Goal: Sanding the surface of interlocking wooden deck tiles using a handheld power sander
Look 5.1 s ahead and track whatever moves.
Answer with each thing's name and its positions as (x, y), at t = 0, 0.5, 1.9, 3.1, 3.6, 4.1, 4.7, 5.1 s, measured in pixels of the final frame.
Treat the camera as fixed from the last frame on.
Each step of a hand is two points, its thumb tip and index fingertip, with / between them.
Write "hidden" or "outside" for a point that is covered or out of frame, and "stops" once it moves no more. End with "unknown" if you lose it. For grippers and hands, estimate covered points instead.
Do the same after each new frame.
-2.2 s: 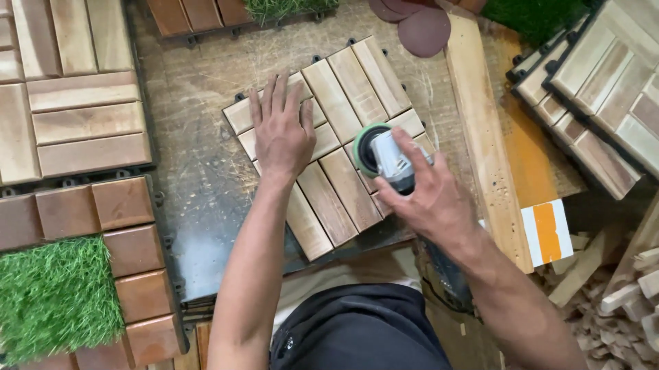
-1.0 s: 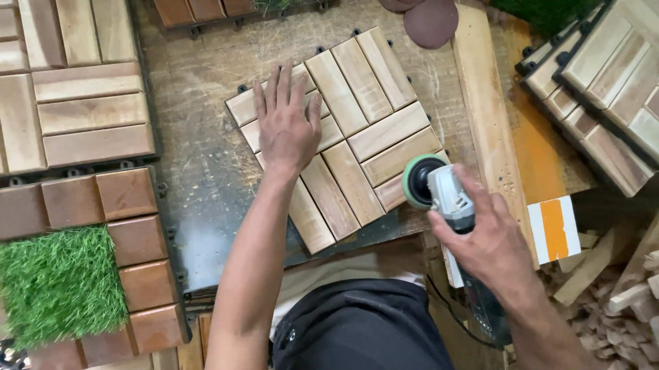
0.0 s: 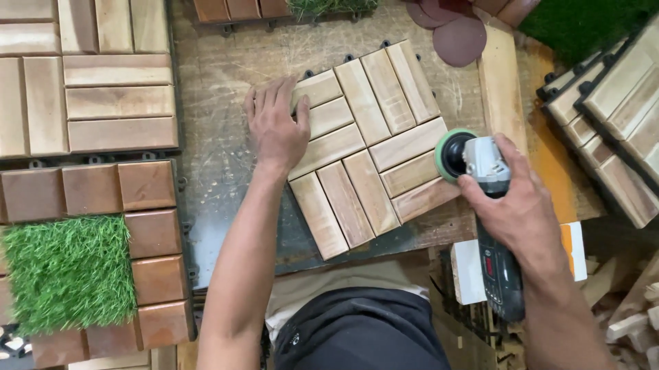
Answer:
handheld power sander with green pad: (490, 197) (420, 184) (411, 284) (407, 270) (414, 251) (383, 194) (393, 267) (364, 240)
left hand: (304, 98)/(297, 78) (299, 100)/(296, 80) (296, 100)/(296, 80) (295, 101)/(296, 80) (302, 98)/(296, 80) (289, 90)/(301, 76) (297, 94)/(297, 74) (291, 88)/(300, 75)
right hand: (464, 179)/(500, 135) (393, 188)/(411, 127) (386, 295)/(400, 238) (382, 280)/(394, 219) (387, 259)/(399, 195) (356, 199)/(367, 135) (371, 280)/(370, 217) (342, 253)/(340, 190)

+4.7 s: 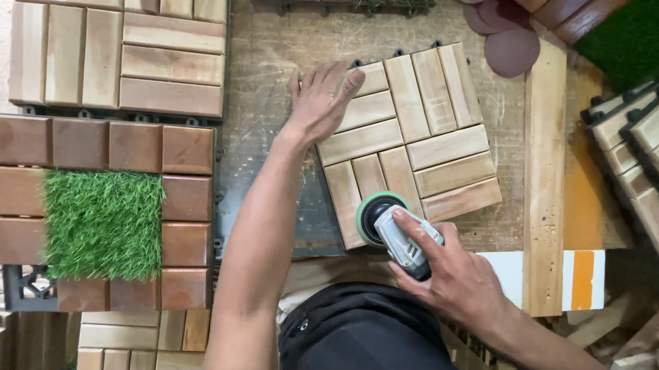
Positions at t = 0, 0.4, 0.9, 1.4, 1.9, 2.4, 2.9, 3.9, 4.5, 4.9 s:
handheld power sander with green pad: (417, 264) (393, 232) (393, 242) (405, 259) (398, 279) (397, 255) (391, 263) (438, 234) (426, 290) (519, 247)
left hand: (355, 76)/(348, 59) (351, 69)/(351, 61) (347, 69)/(351, 60) (349, 71)/(353, 62) (347, 71)/(352, 62) (348, 73)/(349, 61) (337, 69)/(348, 61) (344, 69)/(351, 64) (368, 88)/(352, 61) (374, 94)/(351, 60)
right hand: (392, 274)/(400, 211) (369, 243)/(377, 180) (370, 251)/(372, 191) (379, 269)/(382, 208) (375, 287)/(377, 229) (371, 266)/(377, 206) (363, 274)/(361, 214) (412, 239)/(431, 176) (398, 292)/(412, 237) (490, 234)/(532, 188)

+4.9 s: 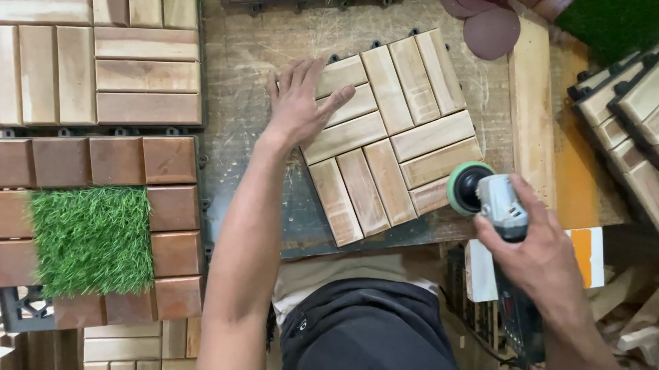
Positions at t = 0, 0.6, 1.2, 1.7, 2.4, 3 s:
handheld power sander with green pad: (510, 232) (407, 215) (478, 174) (411, 196) (488, 175) (407, 187)
left hand: (351, 89)/(328, 56) (343, 77)/(327, 54) (328, 67)/(326, 56) (332, 72)/(324, 56) (338, 76)/(324, 55) (327, 70)/(324, 55)
right hand: (479, 221)/(519, 172) (379, 220)/(399, 156) (447, 157)/(477, 105) (382, 200)/(403, 135) (459, 155)/(495, 108) (378, 187)/(398, 123)

